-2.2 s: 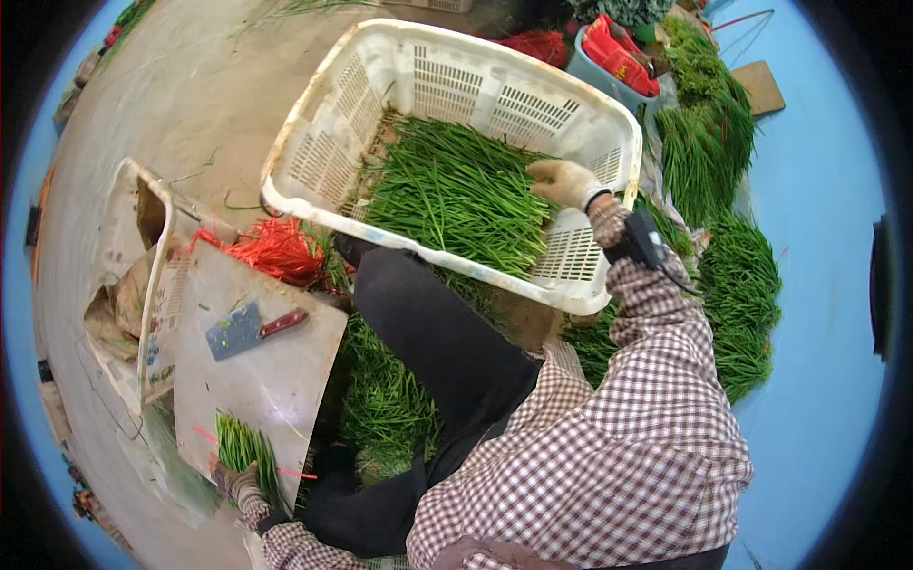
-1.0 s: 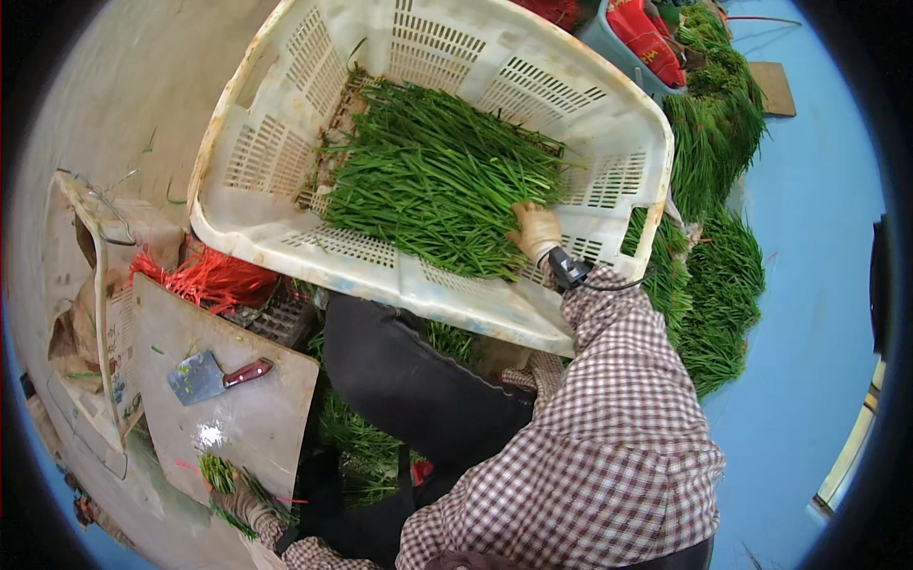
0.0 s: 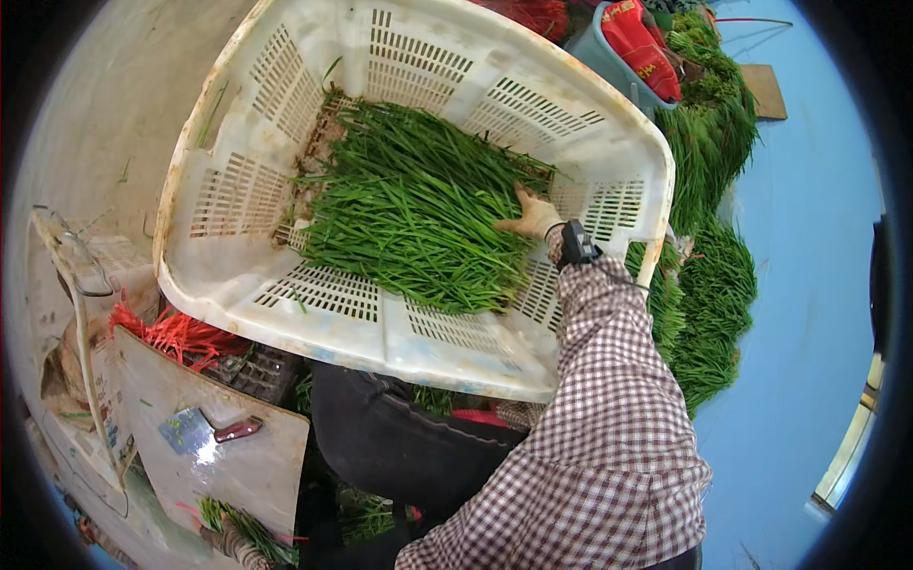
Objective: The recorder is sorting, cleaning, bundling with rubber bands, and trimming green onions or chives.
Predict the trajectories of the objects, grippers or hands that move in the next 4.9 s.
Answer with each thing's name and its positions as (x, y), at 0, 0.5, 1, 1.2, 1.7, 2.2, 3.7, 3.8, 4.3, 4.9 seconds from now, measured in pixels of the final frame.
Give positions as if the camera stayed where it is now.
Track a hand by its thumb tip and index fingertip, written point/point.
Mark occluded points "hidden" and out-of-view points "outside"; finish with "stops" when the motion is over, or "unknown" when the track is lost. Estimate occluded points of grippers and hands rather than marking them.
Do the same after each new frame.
bunch of green chives: hidden (442, 204) (436, 196) (423, 212) (424, 203) (462, 213) (221, 441) (218, 442) (213, 447) (178, 563)
left hand: (222, 510)/(193, 511) (235, 508)/(207, 509) (229, 507)/(201, 507) (229, 505)/(201, 508) (219, 513)/(189, 519) (456, 252)/(437, 267) (275, 452)/(260, 446) (261, 457)/(242, 456) (226, 438)/(242, 429) outside/(195, 567)
right hand: (497, 224)/(521, 177) (505, 224)/(517, 163) (497, 250)/(509, 214) (493, 267)/(499, 221) (492, 251)/(494, 211) (524, 229)/(515, 234) (273, 465)/(261, 430) (260, 461)/(250, 404) (249, 488)/(226, 446) (263, 563)/(206, 547)

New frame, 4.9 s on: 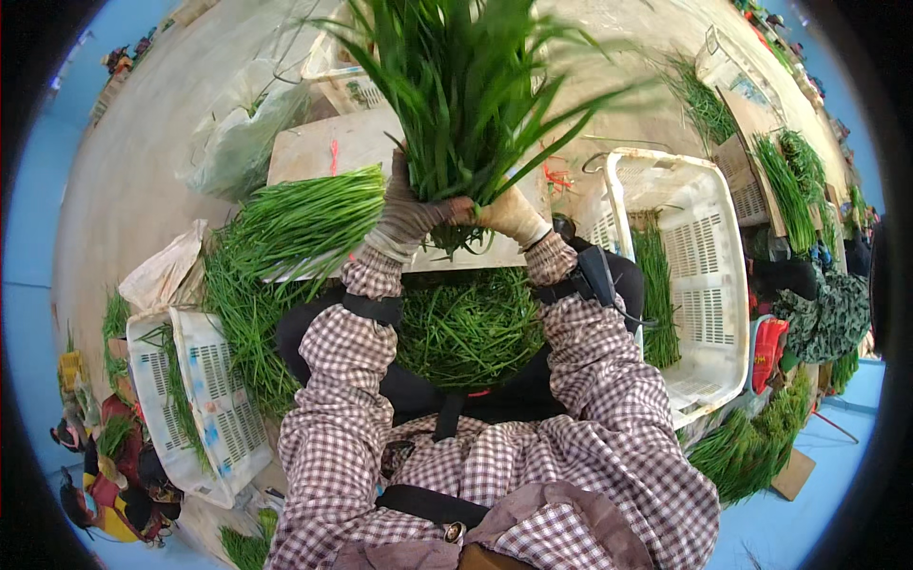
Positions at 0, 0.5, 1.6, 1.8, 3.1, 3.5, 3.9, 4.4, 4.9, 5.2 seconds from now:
bunch of green chives: (454, 121) (455, 135) (330, 170) (311, 179) (321, 234) (297, 258) (296, 277) (299, 275) (293, 280) (264, 276)
left hand: (465, 199)/(427, 138) (467, 211)/(455, 175) (314, 130)/(321, 135) (282, 143)/(287, 143) (256, 230)/(271, 219) (231, 282)/(246, 263) (233, 289)/(242, 276) (240, 272)/(251, 261) (229, 286)/(237, 273) (203, 307)/(212, 291)
right hand: (445, 219)/(451, 161) (466, 206)/(463, 177) (486, 248)/(502, 220) (449, 261)/(460, 240) (439, 236)/(449, 217) (436, 241)/(432, 208) (503, 230)/(490, 229) (422, 268)/(428, 245) (454, 261)/(450, 254) (487, 315)/(478, 285)

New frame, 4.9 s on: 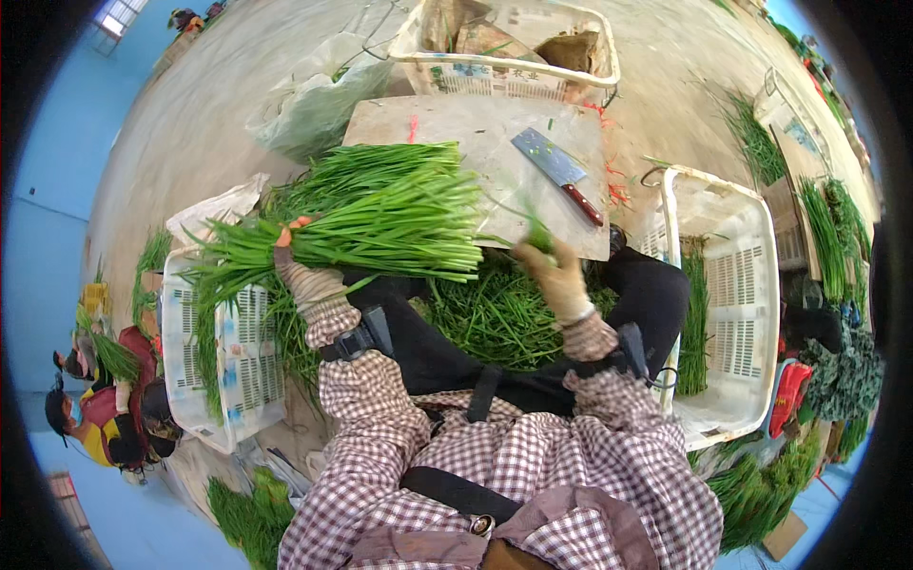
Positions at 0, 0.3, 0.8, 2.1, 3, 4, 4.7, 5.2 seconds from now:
bunch of green chives: (349, 239) (317, 232) (336, 229) (352, 233) (345, 242) (352, 246) (355, 255) (339, 284)
left hand: (281, 234)/(291, 222) (248, 253)/(260, 238) (276, 239)/(296, 225) (287, 234)/(303, 220) (283, 244)/(283, 231) (304, 237)/(293, 213) (300, 243)/(288, 219) (274, 305)/(252, 278)
right hand: (518, 248)/(515, 240) (536, 310)/(532, 278) (423, 333)/(395, 319) (460, 273)/(460, 267) (576, 269)/(561, 263) (545, 198)/(548, 193) (556, 209)/(554, 199) (572, 238)/(567, 235)

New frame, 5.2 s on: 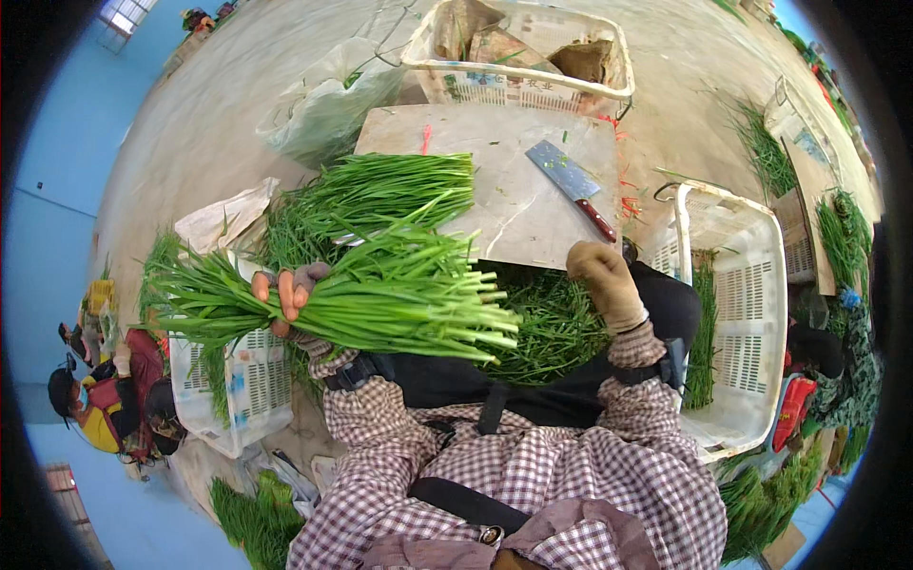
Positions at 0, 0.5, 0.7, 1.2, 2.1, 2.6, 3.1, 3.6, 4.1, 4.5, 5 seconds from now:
bunch of green chives: (349, 304) (341, 326) (336, 341) (323, 367) (309, 375) (300, 369) (291, 361) (288, 361) (318, 346) (329, 343) (371, 285)
left hand: (285, 324)/(262, 298) (299, 361)/(279, 329) (288, 382)/(267, 358) (283, 409)/(259, 397) (251, 407)/(226, 389) unknown
right hand: (582, 260)/(577, 257) (497, 283)/(488, 289) (576, 298)/(568, 304) (444, 321)/(433, 263) (616, 302)/(601, 301) (594, 289)/(595, 287) (432, 295)/(420, 247) (493, 314)/(482, 265) (482, 309)/(477, 240) (474, 321)/(474, 314) (371, 204)/(373, 198)

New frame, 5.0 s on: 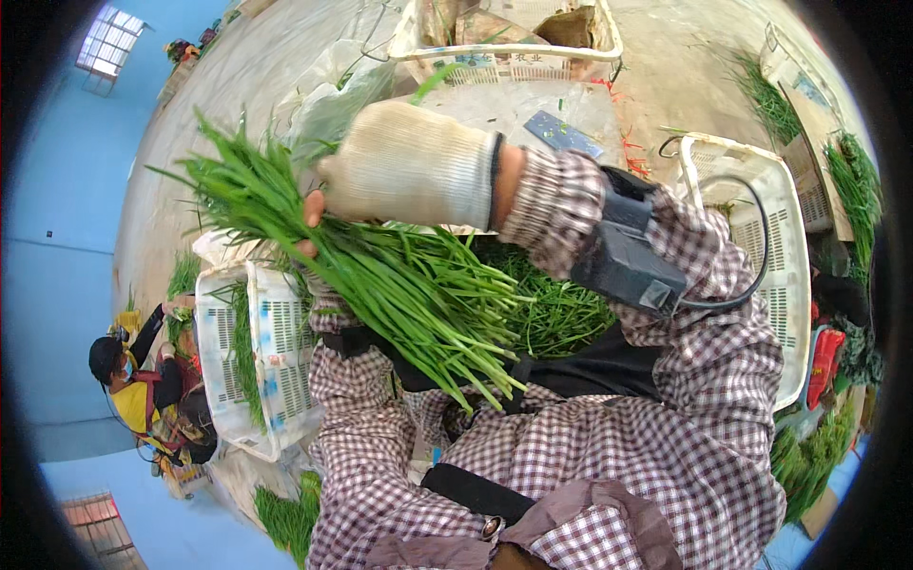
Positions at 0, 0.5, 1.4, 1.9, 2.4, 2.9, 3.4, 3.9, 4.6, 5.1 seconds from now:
bunch of green chives: (364, 271) (341, 303) (330, 314) (357, 303) (345, 299) (323, 274) (336, 265) (350, 271) (360, 285) (362, 285)
left hand: (318, 229)/(318, 204) (254, 293)/(249, 280) (233, 298)/(226, 279) (264, 264)/(264, 242) (241, 272)/(241, 247) (287, 293)/(293, 271) (302, 288)/(312, 266) (296, 299)/(309, 273) (288, 300)/(299, 281) (286, 298)/(294, 279)
right hand: (350, 191)/(354, 185) (478, 176)/(479, 153) (509, 309)/(482, 296) (484, 306)/(483, 302) (440, 317)/(436, 295) (516, 292)/(507, 271) (402, 240)/(405, 222) (401, 259)/(399, 234) (520, 274)/(514, 263) (451, 252)/(454, 255)

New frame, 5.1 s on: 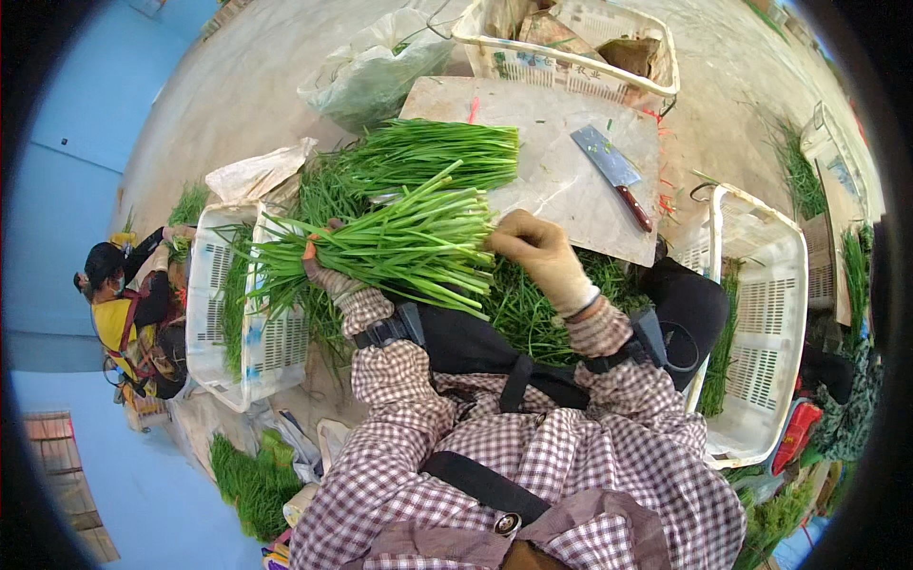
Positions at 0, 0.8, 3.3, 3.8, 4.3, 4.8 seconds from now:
bunch of green chives: (388, 249) (385, 251) hidden hidden hidden (393, 231)
right hand: (497, 238)/(498, 242) (547, 241)/(544, 233) (544, 227)/(543, 209) (501, 251)/(501, 235) (470, 277)/(452, 236) (524, 290)/(521, 278)

